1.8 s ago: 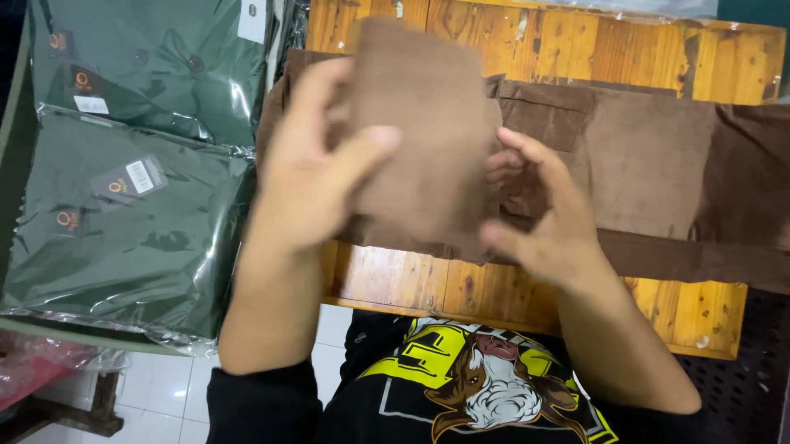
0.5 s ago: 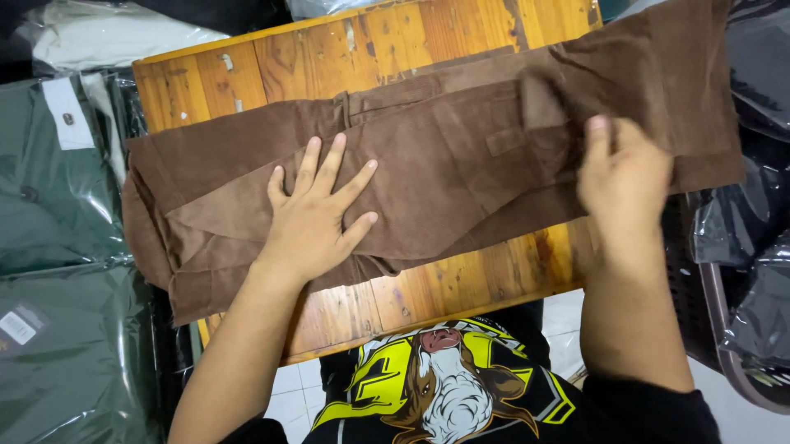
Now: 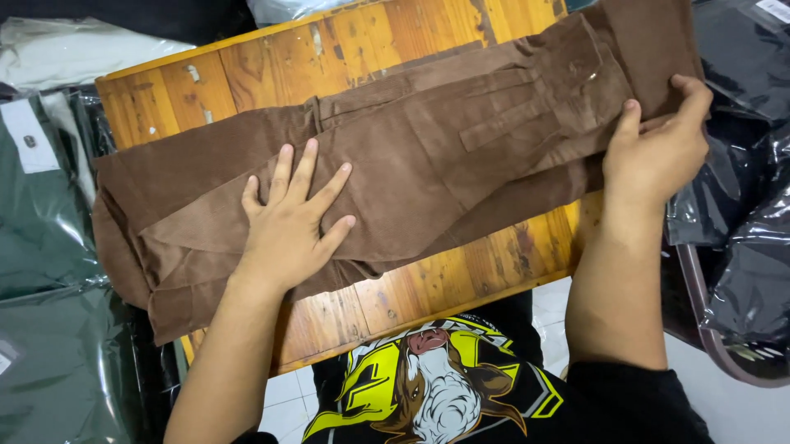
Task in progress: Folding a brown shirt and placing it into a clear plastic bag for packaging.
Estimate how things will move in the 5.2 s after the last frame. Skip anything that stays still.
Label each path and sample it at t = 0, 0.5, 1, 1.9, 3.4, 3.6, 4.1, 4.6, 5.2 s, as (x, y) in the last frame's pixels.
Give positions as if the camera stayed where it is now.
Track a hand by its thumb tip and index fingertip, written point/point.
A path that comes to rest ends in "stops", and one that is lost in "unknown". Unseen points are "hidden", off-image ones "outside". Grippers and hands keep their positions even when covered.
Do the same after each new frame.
brown button-up shirt: (401, 179) (398, 176) (395, 174) (403, 172) (388, 175) (388, 172) (401, 162) (395, 162) (394, 168)
left hand: (350, 222)/(343, 167) (350, 221)/(345, 168) (349, 222)/(343, 168) (330, 217)/(308, 159) (347, 289)/(334, 205) (413, 261)/(396, 182) (516, 158)/(513, 105) (564, 103)/(561, 64) (524, 74)/(531, 107)
right hand: (637, 110)/(679, 81) (635, 111)/(674, 80) (559, 89)/(629, 61) (498, 150)/(537, 90) (626, 149)/(620, 134) (618, 139)/(619, 124) (574, 122)/(630, 112) (575, 129)/(629, 104) (591, 135)/(621, 107)

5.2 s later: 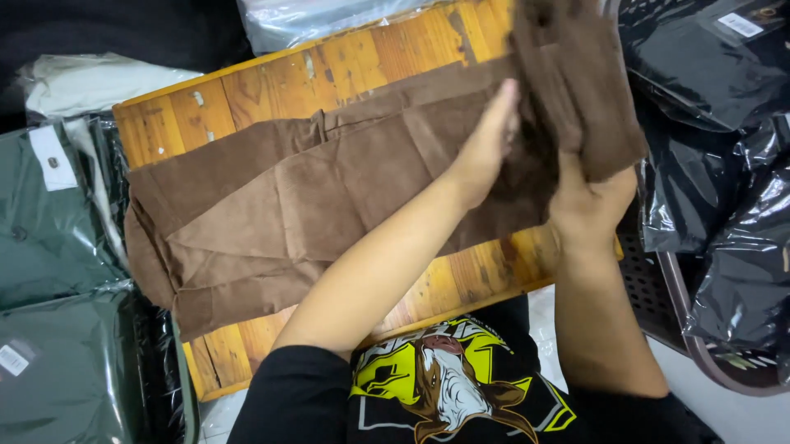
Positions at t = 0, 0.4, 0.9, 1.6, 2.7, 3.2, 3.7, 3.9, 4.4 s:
brown button-up shirt: (389, 179) (407, 176) (391, 179) (361, 188) (354, 197) (319, 206) (293, 213) (362, 179) (356, 173)
left hand: (502, 90)/(513, 120) (566, 146)/(560, 108) (527, 123)/(536, 122) (468, 90)/(479, 97) (443, 203)/(447, 151) (391, 153)/(413, 146) (402, 194)/(375, 162) (417, 175)/(396, 134) (297, 176)/(286, 144)
right hand: (567, 141)/(591, 115) (597, 151)/(633, 127) (573, 168)/(589, 151) (523, 224)/(482, 176) (512, 152)/(549, 112) (478, 170)/(469, 101) (446, 187)/(436, 137) (477, 163)/(466, 140) (443, 190)/(433, 119)

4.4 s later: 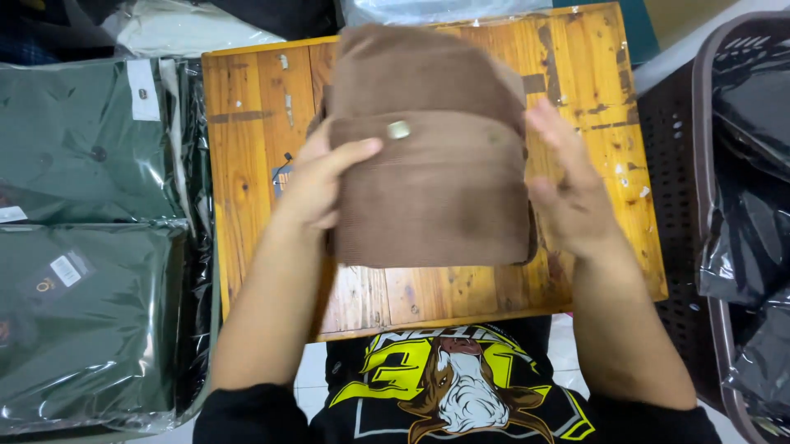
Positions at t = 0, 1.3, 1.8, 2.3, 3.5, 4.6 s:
brown button-up shirt: (430, 154) (437, 174) (423, 168) (427, 172) (425, 159) (428, 170)
left hand: (376, 146)/(364, 113) (369, 163)/(335, 125) (362, 159)/(374, 104) (436, 214)/(422, 126) (409, 191)/(406, 148) (332, 91)/(365, 103)
right hand: (529, 184)/(524, 113) (515, 163)/(547, 123) (426, 211)/(448, 135) (434, 219)/(489, 130) (501, 160)/(505, 153) (462, 268)/(431, 246)

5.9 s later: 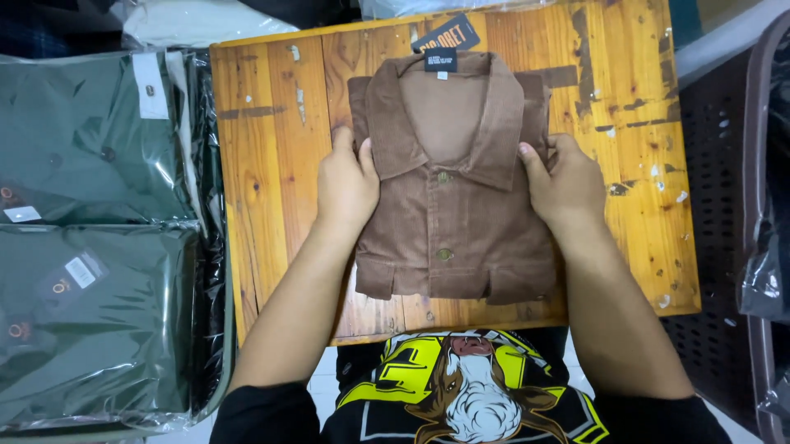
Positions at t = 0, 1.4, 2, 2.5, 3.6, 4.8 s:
black hang tag: (447, 37) (447, 37) (447, 37) (447, 37) (447, 37) (459, 18)
left hand: (366, 143)/(360, 148) (441, 194)/(445, 194) (432, 198)/(451, 153) (434, 197)/(432, 167) (450, 194)/(425, 117) (380, 122)/(359, 89)
right hand: (522, 153)/(540, 154) (531, 116)/(550, 110) (491, 148)/(489, 121) (460, 175)/(466, 156) (492, 69)/(497, 27) (472, 18)/(499, 8)

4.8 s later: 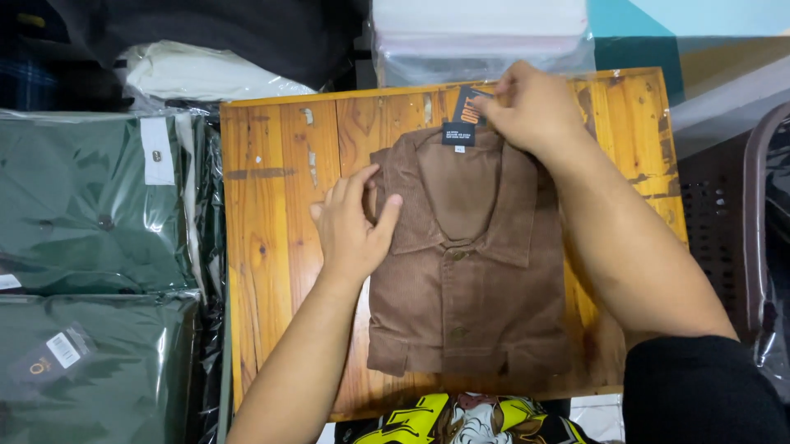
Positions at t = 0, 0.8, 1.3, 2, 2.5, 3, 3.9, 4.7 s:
black hang tag: (473, 106) (486, 83) (464, 269) (467, 265) (471, 273) (473, 275) (474, 260) (466, 247)
left hand: (396, 200)/(376, 168) (408, 211)/(381, 170) (409, 216)/(385, 175) (428, 237)/(424, 197) (446, 252)/(446, 224) (444, 266)/(454, 234) (469, 280)/(476, 239) (382, 194)/(372, 156)
right hand: (482, 102)/(507, 93) (489, 85)/(481, 71) (465, 299)/(457, 293) (470, 297)/(463, 271) (478, 302)/(476, 308) (478, 299)/(480, 302) (484, 293)/(482, 288) (557, 55)/(568, 52)

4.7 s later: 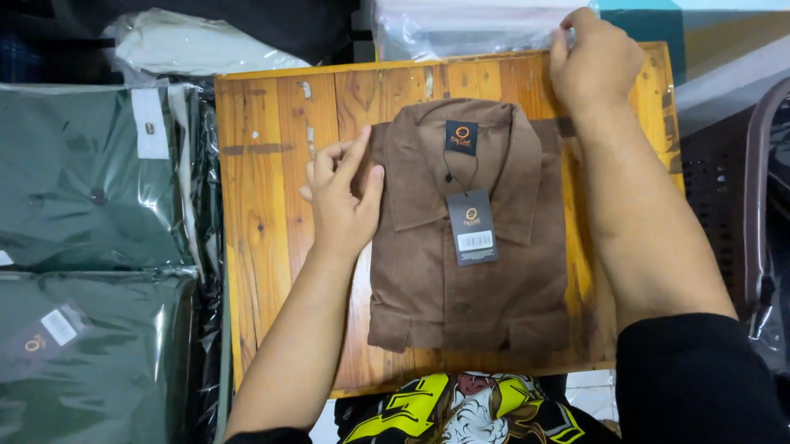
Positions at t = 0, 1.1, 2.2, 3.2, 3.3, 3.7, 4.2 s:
brown button-up shirt: (469, 232) (452, 228) (449, 242) (471, 252) stops
clear plastic bag: (475, 27) (459, 20) (464, 12) (485, 19) (486, 26) (513, 90) (437, 236)
left hand: (380, 172)/(370, 132) (336, 163)/(335, 137) (355, 175)/(349, 151) (523, 96)/(493, 55) (520, 96)/(495, 60) (522, 91)/(494, 41) (467, 115)/(475, 85)
right hand: (561, 32)/(573, 29) outside (539, 25)/(535, 16) (534, 63)/(531, 51) (537, 88)/(535, 76) (549, 234)/(544, 224) (497, 401)/(486, 393)

